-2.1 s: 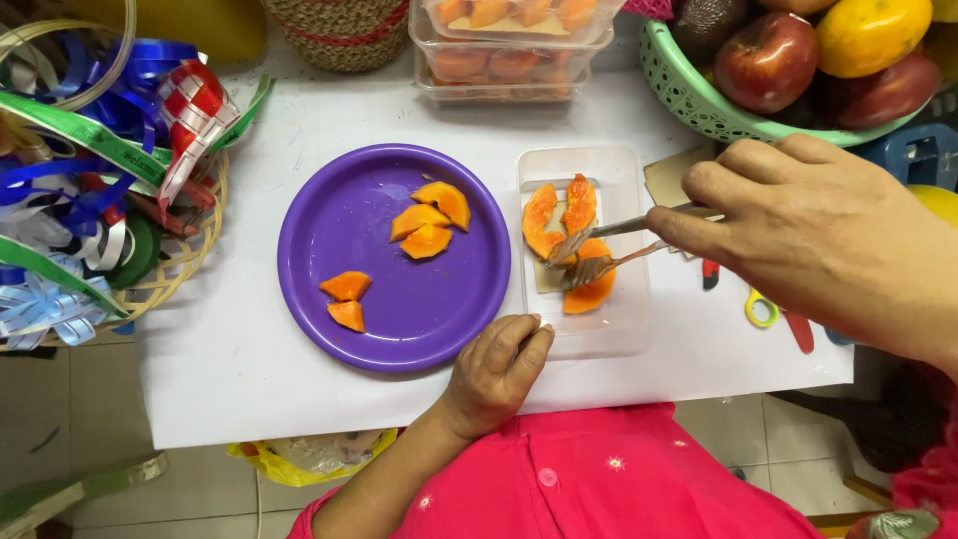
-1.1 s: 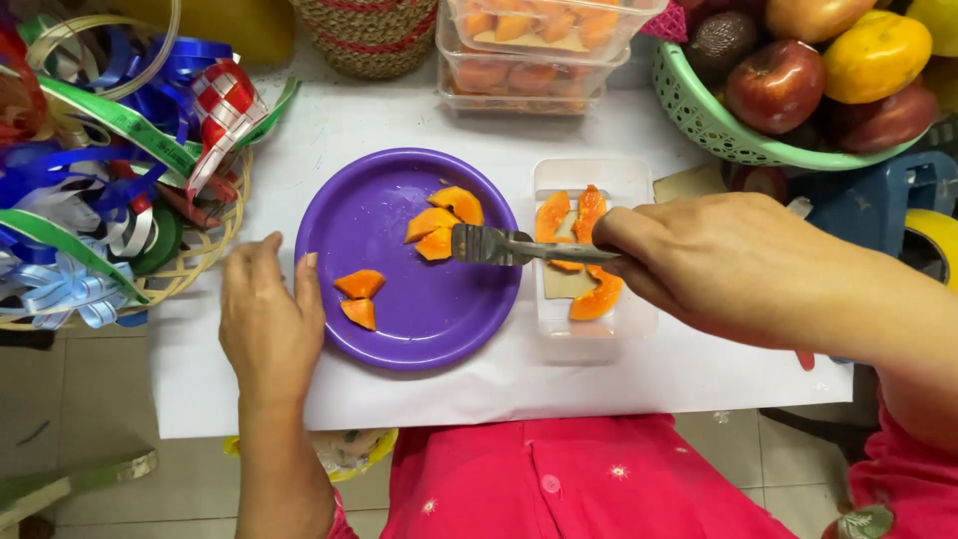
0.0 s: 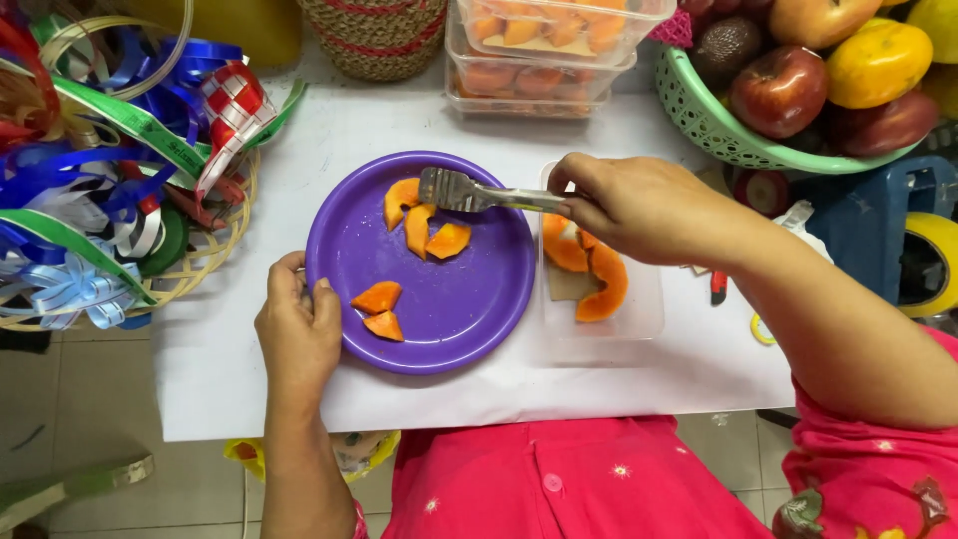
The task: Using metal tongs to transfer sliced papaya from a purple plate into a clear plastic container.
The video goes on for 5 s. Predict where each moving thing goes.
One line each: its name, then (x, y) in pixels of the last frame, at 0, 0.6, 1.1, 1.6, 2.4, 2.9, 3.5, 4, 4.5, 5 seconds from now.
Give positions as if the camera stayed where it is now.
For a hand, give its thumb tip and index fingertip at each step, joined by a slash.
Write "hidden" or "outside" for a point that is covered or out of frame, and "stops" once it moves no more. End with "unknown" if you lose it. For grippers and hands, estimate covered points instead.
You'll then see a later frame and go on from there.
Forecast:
metal tongs: (501, 198) (506, 214) (513, 196) (482, 229) (518, 217) (482, 204) (682, 213) (720, 275) (664, 268) (656, 272)
curved papaya slice: (400, 196) (411, 197) (408, 196) (414, 190) (415, 195) (394, 195) (550, 198) (615, 278) (595, 256) (583, 254)
long notched papaya slice: (418, 228) (416, 242) (419, 234) (396, 238) stops
left hand: (314, 289)/(303, 262) (317, 273)/(310, 247) (322, 272)/(313, 244) (316, 260)/(310, 236) (326, 270)/(322, 243) stops
right hand: (563, 207)/(567, 199) (561, 214)/(570, 204) (578, 196)/(580, 194) (541, 224)/(548, 225) (580, 222)/(583, 224) (545, 212)/(529, 196) (786, 227)/(745, 205) (809, 276)/(772, 255) (756, 305)/(729, 275) (755, 309)/(714, 287)

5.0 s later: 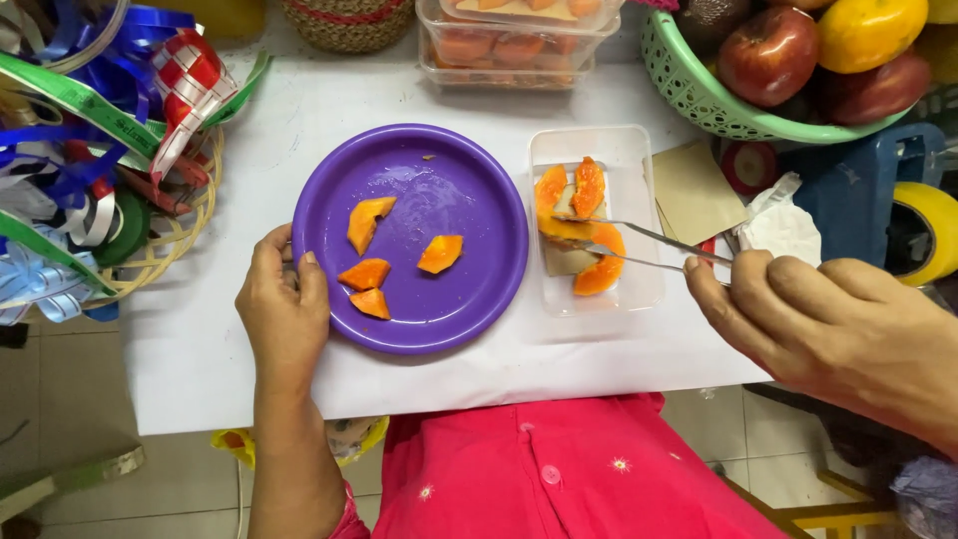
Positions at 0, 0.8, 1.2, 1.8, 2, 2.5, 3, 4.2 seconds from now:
metal tongs: (644, 247) (643, 284) (662, 259) (659, 230) (658, 239) (663, 241) (676, 243) (526, 171)
purple plate: (410, 240) (411, 238) (411, 239) (412, 238) (412, 239) (414, 239) (418, 235) (416, 206)
curved papaya slice: (569, 231) (558, 245) (559, 247) (557, 262) stops
left hand: (305, 260)/(295, 231) (306, 260)/(296, 231) (307, 260)/(296, 231) (309, 259)/(298, 232) (308, 259)/(297, 232) (310, 259)/(299, 232) (315, 249)/(295, 217) (316, 156)/(328, 132)
right hand: (744, 283)/(703, 261) (751, 323)/(711, 302) (774, 283)/(745, 282) (764, 251)/(730, 246) (761, 268)/(715, 253) (765, 265)/(721, 251) (799, 278)/(755, 256) (604, 180)/(581, 165)

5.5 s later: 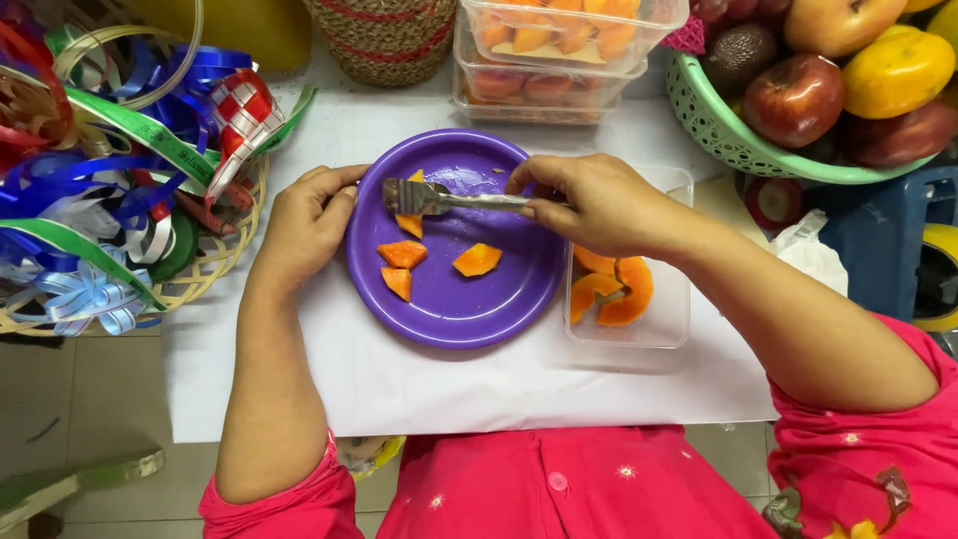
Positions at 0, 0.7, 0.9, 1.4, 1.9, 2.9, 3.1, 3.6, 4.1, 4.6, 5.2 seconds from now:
metal tongs: (467, 199) (483, 215) (516, 208) (529, 222) (491, 199) (684, 226) (721, 251) (700, 255) (713, 247) (738, 245) (600, 276)
long notched papaya slice: (410, 210) (436, 199) (424, 199) (434, 194) (411, 193) (590, 203) (629, 232) (616, 237) (623, 236) (628, 223) (628, 223)
left hand: (353, 188)/(372, 168) (352, 191)/(370, 170) (351, 192)/(369, 170) (353, 191)/(371, 168) (356, 194)/(372, 170) (337, 199)/(354, 183) (334, 198)/(351, 182) (333, 198)/(351, 182) (331, 197)/(350, 182) (332, 196)/(350, 182) (351, 202)/(355, 182)
right hand: (527, 208)/(511, 191) (578, 237)/(540, 218) (587, 238)/(579, 207) (586, 238)/(579, 228) (555, 212)/(541, 195) (771, 277)/(751, 246) (808, 301)/(788, 269) (776, 291)/(756, 268) (780, 281)/(771, 259) (819, 285)/(804, 257) (689, 306)/(668, 279)

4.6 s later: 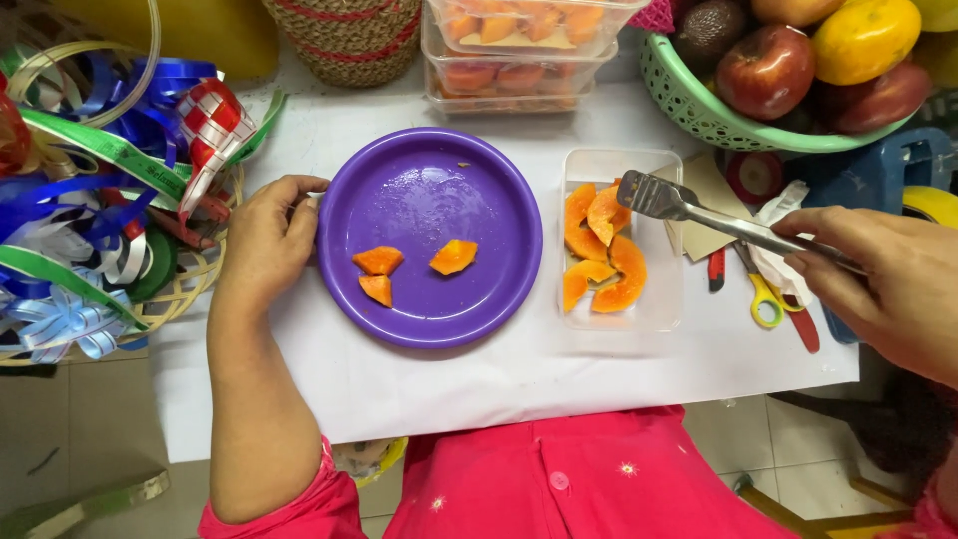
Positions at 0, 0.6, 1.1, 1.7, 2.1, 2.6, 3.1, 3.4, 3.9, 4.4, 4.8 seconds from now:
metal tongs: (718, 222) (583, 263) (515, 246) (475, 234) (455, 218) (442, 222) (665, 255) (713, 287) (713, 284) (715, 270) (722, 292)
diamond-shaped papaya slice: (454, 256) (454, 256) (427, 259) (393, 217) (369, 214) (367, 239) (568, 259) (616, 281) (610, 267) (623, 271) (623, 271)
left hand: (309, 203)/(327, 187) (329, 208)/(332, 187) (315, 200)/(326, 187) stops
right hand: (801, 256)/(785, 229) (672, 287)/(650, 261) (587, 248)/(585, 247) (542, 240)/(534, 235) (523, 225)/(517, 218) (511, 222)/(502, 215) (762, 282)/(729, 268) (812, 323)/(789, 304) (803, 329)/(786, 300) (805, 315)/(788, 288) (839, 330)/(814, 280)

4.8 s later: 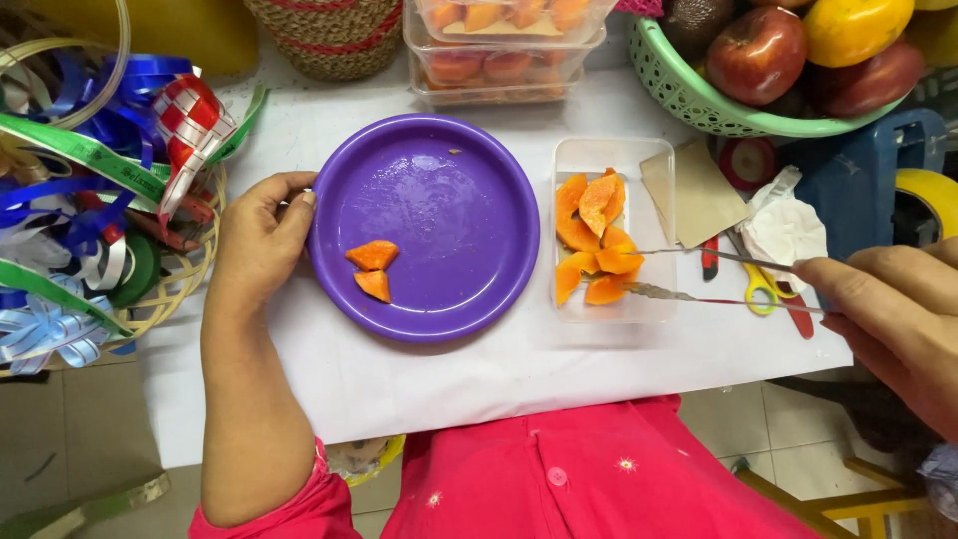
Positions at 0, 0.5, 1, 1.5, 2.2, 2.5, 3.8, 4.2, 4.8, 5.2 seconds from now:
metal tongs: (718, 279) (697, 260) (685, 258) (680, 264) (677, 272) (681, 279) (519, 242) (466, 241) (445, 238) (656, 243)
diamond-shaped papaya slice: (618, 260) (619, 253) (616, 250) (609, 256) (600, 254) (602, 261) (604, 248) stops
reddish papaya wedge: (371, 255) (371, 255) (371, 255) (371, 255) (371, 255) (371, 255) (371, 255) (363, 253) (368, 246) (550, 238)
right hand: (836, 314)/(811, 264) (781, 275)/(773, 249) (815, 272)/(769, 257) (803, 291)/(770, 265) (803, 294)/(760, 271) (803, 305)/(765, 277) (596, 252)/(586, 245) (534, 238)/(538, 236) (519, 235)/(499, 221) (759, 242)/(721, 228)

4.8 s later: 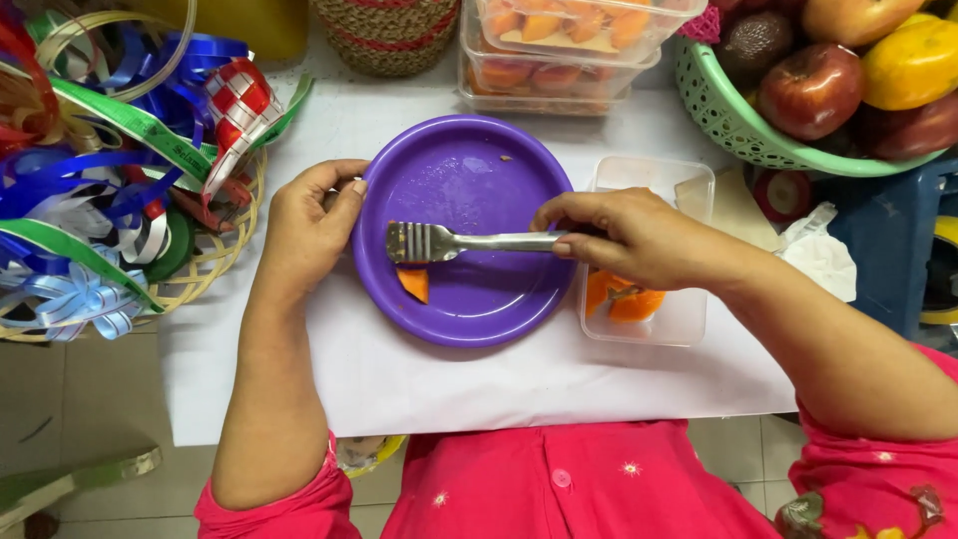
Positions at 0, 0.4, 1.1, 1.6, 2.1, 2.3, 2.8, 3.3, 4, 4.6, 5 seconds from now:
metal tongs: (482, 243) (692, 266) (704, 297) (697, 295) (707, 294) (715, 300) (700, 302) (723, 296) (608, 262) (479, 268) (465, 255)
reddish papaya wedge: (401, 243) (587, 252) (630, 307) (622, 306) (621, 307) (618, 305) (607, 301) (619, 302) stops
small triangular papaya piece: (415, 283) (415, 283) (415, 283) (415, 283) (415, 283) (415, 283) (415, 283) (415, 283) (415, 283) (389, 275) (378, 264)
right hand: (557, 246)/(537, 230) (799, 275)/(760, 258) (822, 310)/(771, 283) (801, 305)/(759, 278) (819, 309)/(776, 279) (834, 312)/(787, 287) (808, 308)/(766, 284) (846, 312)/(799, 284) (718, 288)/(680, 243) (550, 258)/(541, 249) (540, 244)/(520, 233)

